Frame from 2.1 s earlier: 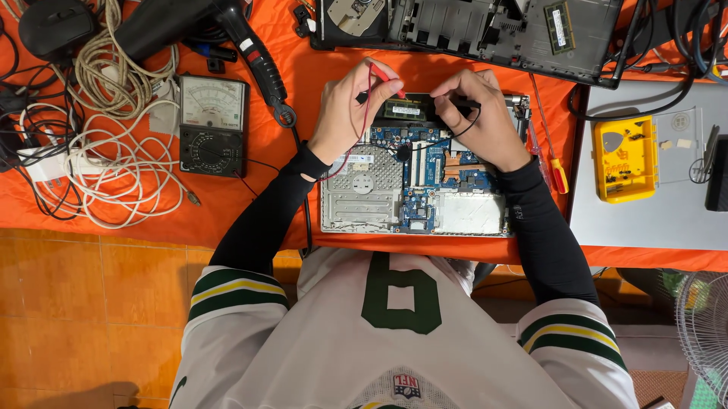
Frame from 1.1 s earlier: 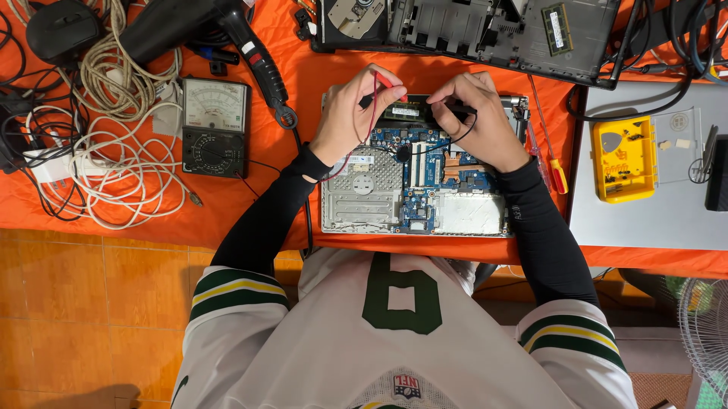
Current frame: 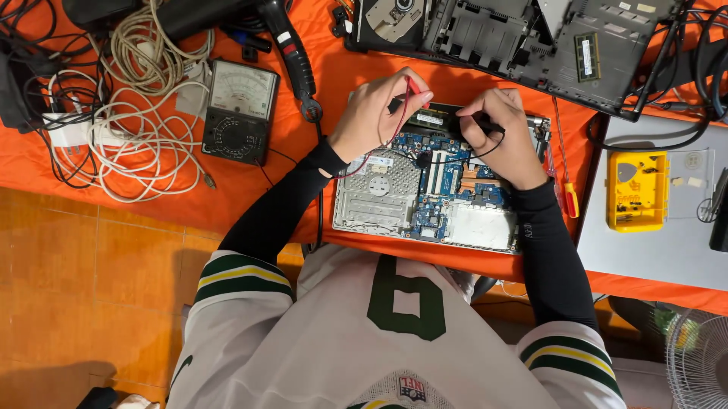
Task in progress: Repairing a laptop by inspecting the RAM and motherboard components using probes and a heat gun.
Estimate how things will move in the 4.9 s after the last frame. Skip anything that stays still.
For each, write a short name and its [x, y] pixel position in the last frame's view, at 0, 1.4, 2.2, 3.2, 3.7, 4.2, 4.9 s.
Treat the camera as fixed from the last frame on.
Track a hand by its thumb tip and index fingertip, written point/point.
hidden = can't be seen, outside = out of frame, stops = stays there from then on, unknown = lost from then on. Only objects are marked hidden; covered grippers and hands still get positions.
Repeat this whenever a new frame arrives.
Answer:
red multimeter probe: [416, 90] [423, 94] [431, 128] [80, 51] [109, 70] [138, 89] [138, 89]
black multimeter probe: [482, 120] [490, 107] [491, 118] [73, 36] [131, 75] stops
green RAM stick with white label: [429, 119] [429, 119] [429, 119] [429, 119] [429, 119] [429, 119] [447, 102]
left hand: [428, 96]/[418, 91] [434, 108]/[430, 93] [441, 122]/[459, 109] [57, 60]/[53, 46] [137, 131]/[120, 62] [427, 98]/[438, 61] [429, 112]/[428, 82]
right hand: [464, 120]/[466, 117] [476, 114]/[480, 106] [463, 135]/[467, 100] [463, 103]/[467, 82] [464, 110]/[467, 90] [456, 126]/[471, 86] [460, 115]/[471, 87]

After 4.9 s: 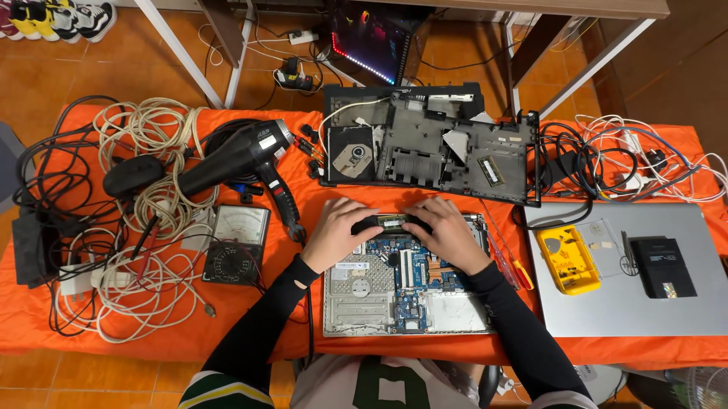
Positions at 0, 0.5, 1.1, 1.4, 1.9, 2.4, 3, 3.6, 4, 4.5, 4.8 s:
red multimeter probe: [148, 247] [148, 247] [148, 247] [148, 247] [148, 247] [148, 247] [148, 247] [148, 247] [148, 247] [137, 256] [132, 261]
green RAM stick with white label: [391, 223] [393, 222] [391, 216] [389, 214] [391, 216] [440, 172] [486, 166] [488, 166] [487, 159] [485, 164] [485, 166]
left hand: [380, 232]/[375, 212] [379, 230]/[377, 218] [375, 223]/[373, 215] [372, 219]/[372, 195] [374, 223]/[373, 198] [368, 214]/[365, 192] [361, 214]/[361, 195] [360, 215]/[362, 197] [361, 215]/[362, 199] [126, 243]/[113, 225] [152, 261]/[121, 244]
right hand: [404, 230]/[406, 210] [403, 231]/[409, 216] [409, 221]/[414, 215] [404, 227]/[412, 212] [403, 231]/[410, 209] [443, 192]/[457, 178] [483, 177]/[502, 175] [494, 179]/[502, 171] [479, 174]/[479, 167] [477, 172]/[469, 161] [471, 179]/[463, 172]

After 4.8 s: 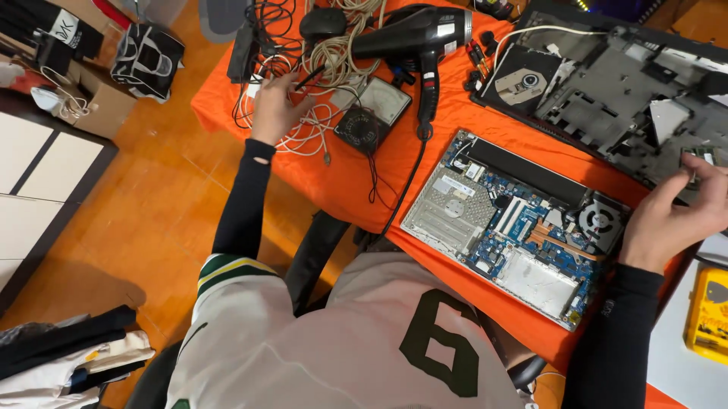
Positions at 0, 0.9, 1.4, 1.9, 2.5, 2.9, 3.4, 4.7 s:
red multimeter probe: [298, 91] [342, 43] [571, 179] [559, 158] [546, 132] [526, 98] [511, 102] [529, 178]
black multimeter probe: [307, 78] [331, 45] hidden hidden [596, 191] [611, 212] [634, 227] [563, 295]
left hand: [311, 99]/[298, 71] [336, 55]/[337, 38] [531, 187]/[567, 183] [554, 192]/[581, 189] [532, 137]/[558, 133] [484, 122]/[549, 84] [509, 104]/[524, 97] [543, 175]/[541, 181]
right hand: [682, 189]/[678, 175] [644, 171]/[649, 157] [568, 194]/[578, 161] [569, 199]/[572, 175] [590, 195]/[599, 182] [619, 205]/[627, 191] [635, 228]/[637, 217] [557, 267]/[564, 269]

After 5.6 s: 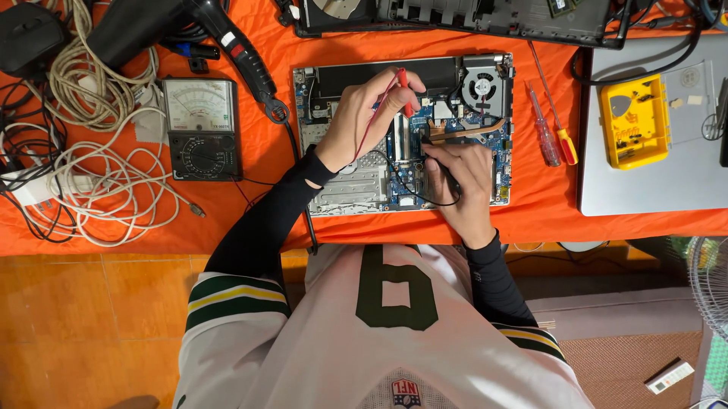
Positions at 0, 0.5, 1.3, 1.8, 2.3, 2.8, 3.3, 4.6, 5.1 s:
red multimeter probe: [405, 92] [401, 94] [413, 97] [413, 93] [410, 94] [407, 87] [413, 80] [416, 71] [413, 68]
black multimeter probe: [447, 175] [451, 176] [440, 176] [437, 174] [433, 180] [434, 173] [438, 173] [436, 171] [434, 167]
left hand: [412, 91]/[416, 87] [413, 108]/[415, 96] [418, 112]/[434, 75] [419, 113]/[432, 74] [416, 114]/[429, 75] [413, 105]/[423, 72] [417, 99]/[438, 62] [417, 91]/[441, 53] [416, 88]/[439, 51]
right hand: [431, 160]/[430, 148] [432, 161]/[433, 150] [422, 165]/[419, 150] [419, 161]/[415, 147] [415, 166]/[412, 154] [416, 160]/[413, 149] [421, 160]/[418, 145] [418, 156]/[415, 140] [417, 152]/[416, 137]

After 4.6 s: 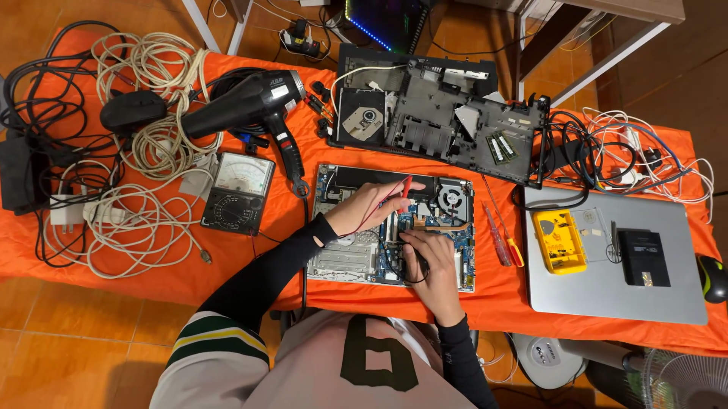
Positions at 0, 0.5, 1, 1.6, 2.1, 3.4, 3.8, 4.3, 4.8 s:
red multimeter probe: [406, 190] [404, 188] [405, 187] [404, 189] [404, 188] [401, 189] [398, 198] [398, 203] [393, 201]
black multimeter probe: [420, 259] [418, 256] [420, 256] [421, 257] [422, 258] [422, 262] [419, 269] [415, 273] [411, 272]
left hand: [407, 201]/[422, 182] [406, 200]/[420, 181] [408, 199]/[421, 180] [408, 200]/[420, 181] [407, 200]/[420, 181] [403, 201]/[418, 182] [399, 210]/[411, 190] [401, 218]/[410, 192] [392, 217]/[403, 192]
right hand: [406, 247]/[404, 235] [405, 244]/[405, 233] [407, 244]/[405, 232] [407, 246]/[405, 235] [407, 247]/[405, 237] [406, 249]/[403, 241] [404, 255]/[400, 250] [398, 260]/[396, 256] [396, 258]/[392, 256]

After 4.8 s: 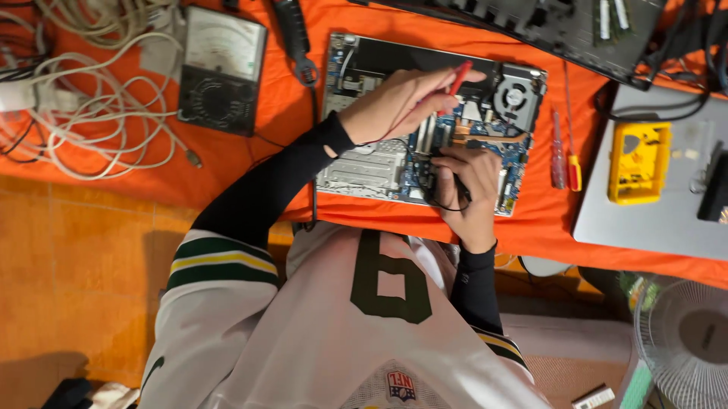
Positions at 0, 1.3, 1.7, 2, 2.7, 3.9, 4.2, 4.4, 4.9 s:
black multimeter probe: [460, 186] [467, 193] [466, 194] [463, 193] [458, 192] [453, 199] [455, 202] [457, 198] [454, 194]
left hand: [450, 107]/[476, 70] [466, 103]/[486, 71] [465, 109]/[488, 75] [468, 111]/[491, 76] [464, 113]/[488, 77] [459, 101]/[477, 59] [459, 98]/[481, 57] [464, 98]/[486, 56] [465, 93]/[487, 54]
right hand: [444, 166]/[440, 162] [452, 171]/[447, 168] [450, 174]/[450, 164] [447, 175]/[447, 160] [444, 177]/[443, 158] [438, 179]/[436, 169] stops

